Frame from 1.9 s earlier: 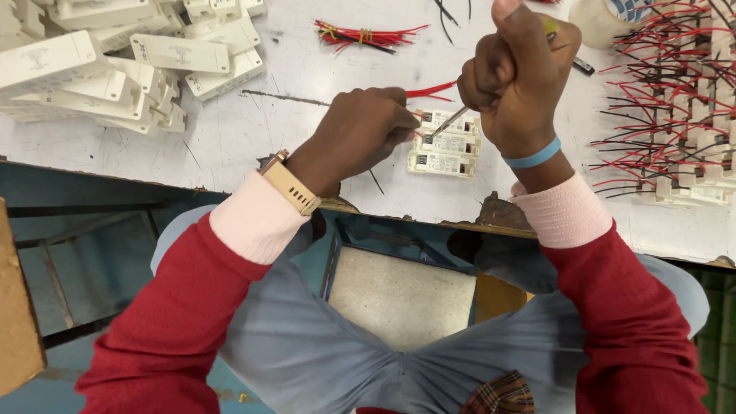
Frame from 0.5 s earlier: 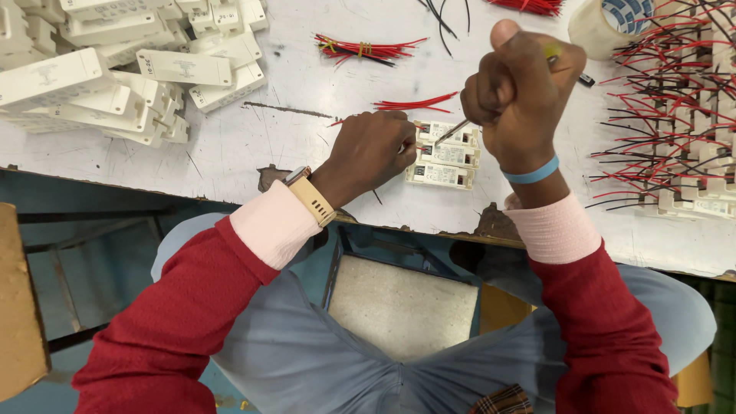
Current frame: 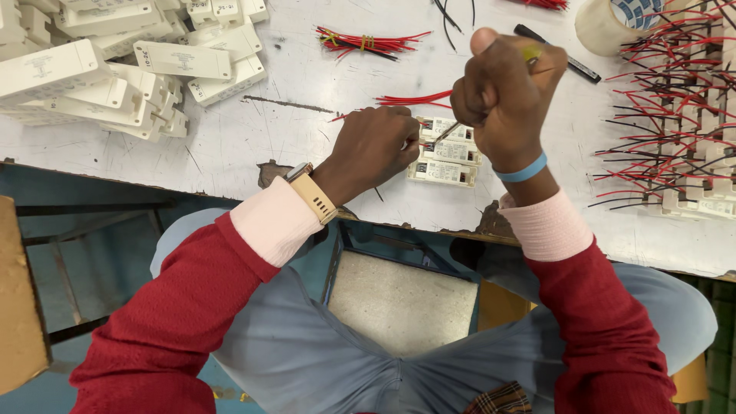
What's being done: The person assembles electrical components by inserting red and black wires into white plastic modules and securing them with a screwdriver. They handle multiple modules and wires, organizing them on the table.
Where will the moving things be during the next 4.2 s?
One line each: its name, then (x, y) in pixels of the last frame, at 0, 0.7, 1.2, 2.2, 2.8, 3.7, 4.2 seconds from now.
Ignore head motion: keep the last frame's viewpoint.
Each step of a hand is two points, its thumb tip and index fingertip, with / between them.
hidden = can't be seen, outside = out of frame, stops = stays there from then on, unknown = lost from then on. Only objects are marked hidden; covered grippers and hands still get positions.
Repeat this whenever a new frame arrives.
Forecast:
yellow-handled screwdriver: (483, 101) (512, 102) (537, 109) (473, 117) (467, 120) (455, 126) outside
red wire bundle with yellow bands: (368, 44) (368, 44) (368, 44) (368, 44) (368, 44) (368, 44) (377, 60)
short red wire: hidden hidden hidden (409, 157) (411, 157) (396, 162) (388, 165)
left hand: (412, 147)/(402, 149) (378, 87)/(370, 82) (352, 73)/(361, 67) (401, 157)/(391, 155) (406, 161)/(396, 154) (410, 160)/(401, 158) (385, 76)/(383, 72)
right hand: (489, 38)/(509, 97) (541, 25)/(550, 87) (594, 41)/(576, 104) (478, 61)/(504, 119) (459, 76)/(488, 132) (452, 72)/(480, 116) (532, 138)/(559, 184)

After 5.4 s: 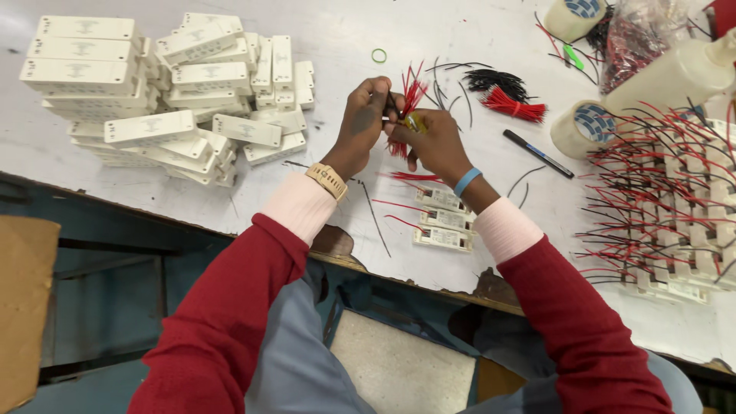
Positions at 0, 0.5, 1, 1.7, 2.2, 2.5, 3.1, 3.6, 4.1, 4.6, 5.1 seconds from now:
yellow-handled screwdriver: (412, 124) (449, 112) (485, 167) (505, 147) (466, 152) (463, 154) (449, 149) (510, 167) (486, 178) (474, 180) (476, 179)
red wire bundle with yellow bands: (406, 113) (397, 137) stops
short black wire: hidden hidden (442, 163) (421, 176) (421, 185) (420, 186) (423, 183) (394, 157) stops
left hand: (382, 74)/(394, 83) (395, 89)/(398, 85) (441, 171)/(440, 168) (421, 181)/(418, 181) (417, 186)/(409, 188) (416, 187)/(407, 189) (418, 188)/(413, 187) (431, 188)/(428, 188) (422, 207)/(419, 208) stops
right hand: (388, 130)/(397, 141) (416, 110)/(425, 114) (453, 164)/(454, 170) (471, 142)/(478, 164) (494, 100)/(485, 148) (483, 104)/(483, 152) (440, 110)/(451, 144) (542, 131)/(531, 157) (498, 138)/(502, 178) (478, 143)/(478, 178) (483, 145)/(482, 180)

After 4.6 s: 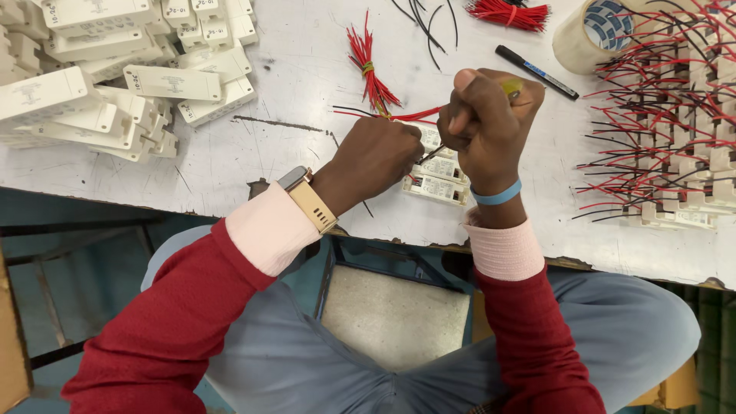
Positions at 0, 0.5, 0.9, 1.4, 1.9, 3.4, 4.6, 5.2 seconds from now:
yellow-handled screwdriver: (466, 129) (467, 128) (467, 131) (459, 120) (518, 133) (483, 163) (465, 148) (569, 90)
white plastic module: (436, 189) (436, 189) (436, 189) (436, 189) (436, 189) (436, 189) (436, 189) (450, 172)
short red wire: (374, 182) (374, 182) (374, 182) (374, 182) (374, 182) (374, 182) hidden (351, 153)
short black wire: (416, 161) (418, 163) (416, 164) (419, 156) hidden (394, 160) hidden hidden
short black wire: hidden hidden hidden hidden (526, 149) (452, 94) (430, 170) hidden
left hand: (408, 160)/(404, 161) (409, 160)/(408, 163) (408, 162)/(414, 162) (411, 152)/(419, 151) (396, 171)/(396, 171) (433, 124)/(442, 130) (416, 167)/(414, 170) (417, 171)/(418, 172)
right hand: (470, 77)/(471, 124) (477, 80)/(476, 128) (478, 79)/(477, 130) (473, 56)/(473, 102) (515, 137)/(539, 144) (463, 156)/(464, 163) (456, 118)/(483, 162) (567, 60)/(562, 117)

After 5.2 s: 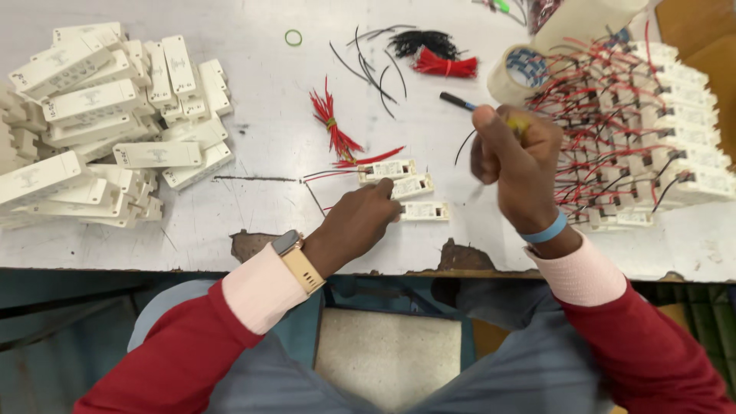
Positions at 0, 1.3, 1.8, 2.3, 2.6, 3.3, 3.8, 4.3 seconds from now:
yellow-handled screwdriver: (506, 132) (482, 181) stops
white plastic module: (386, 171) (407, 195) (407, 195) (410, 196) (596, 137) hidden hidden hidden
white plastic module: (406, 187) (407, 212) (407, 211) (409, 213) (584, 166) (728, 48) (724, 59) (728, 57)
white plastic module: (421, 212) (408, 230) (407, 228) (412, 230) (588, 196) outside (735, 76) outside
small bunch of loose red wires: (370, 160) (370, 160) (370, 160) (370, 160) (370, 160) (389, 159) (392, 163) (390, 165)
short black wire: (330, 171) (333, 194) (337, 199) hidden hidden hidden hidden hidden
left hand: (391, 215)/(392, 216) (401, 255)/(404, 182) (399, 255)/(411, 184) (394, 245)/(403, 186) (411, 196)/(410, 192) (401, 200)/(404, 181) stops
right hand: (487, 117)/(496, 160) (422, 254)/(405, 172) (418, 254)/(409, 174) (421, 247)/(402, 182) (582, 208)/(618, 128) (733, 87)/(723, 19) (735, 101)/(732, 38) (735, 100)/(717, 44)

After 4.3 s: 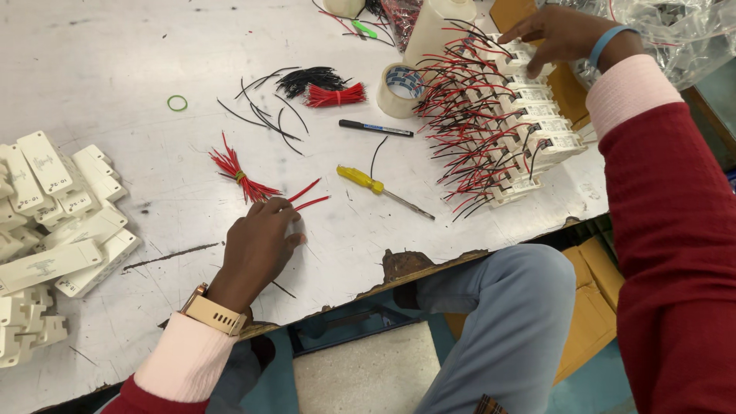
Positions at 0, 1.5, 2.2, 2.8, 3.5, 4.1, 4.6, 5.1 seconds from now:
white plastic module: (512, 48) hidden (509, 41) (509, 38) (507, 40) (505, 45) (497, 45) (497, 45)
left hand: (301, 240)/(294, 221) (289, 222)/(288, 219) (294, 221)/(289, 215) (293, 224)/(288, 216) (290, 227)/(285, 219) (288, 228)/(285, 222) (285, 221)/(281, 203) (281, 223)/(280, 224)
right hand: (529, 78)/(502, 40) (491, 65)/(482, 54) (515, 54)/(520, 38) (522, 54)/(518, 40) (513, 60)/(506, 33) (492, 52)/(486, 29) (473, 221)/(469, 190) outside/(426, 377)

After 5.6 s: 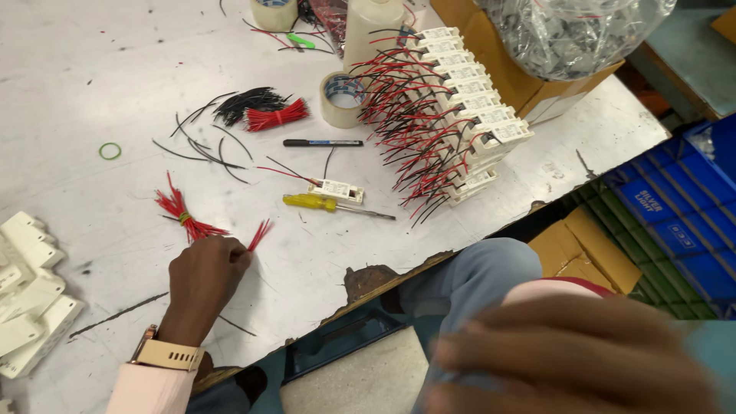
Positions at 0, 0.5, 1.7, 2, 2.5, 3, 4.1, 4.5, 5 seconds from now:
small bunch of loose red wires: (248, 247) (252, 247) (236, 248) (276, 251) (281, 257) (215, 247) (261, 252) (271, 261) (276, 263)
left hand: (249, 256)/(242, 258) (259, 258)/(242, 254) (234, 258)/(233, 253) (264, 264)/(276, 254) (271, 276)/(288, 256) (211, 263)/(222, 240) (257, 247)/(263, 233) (264, 252)/(273, 237) (271, 254)/(273, 242)
right hand: (452, 413)/(415, 392) (332, 228)/(316, 198) (329, 221)/(318, 184) (303, 248)/(289, 229) (308, 257)/(278, 219) (297, 259)/(280, 225) (275, 283)/(267, 291) (285, 231)/(277, 226) (282, 244)/(279, 245)

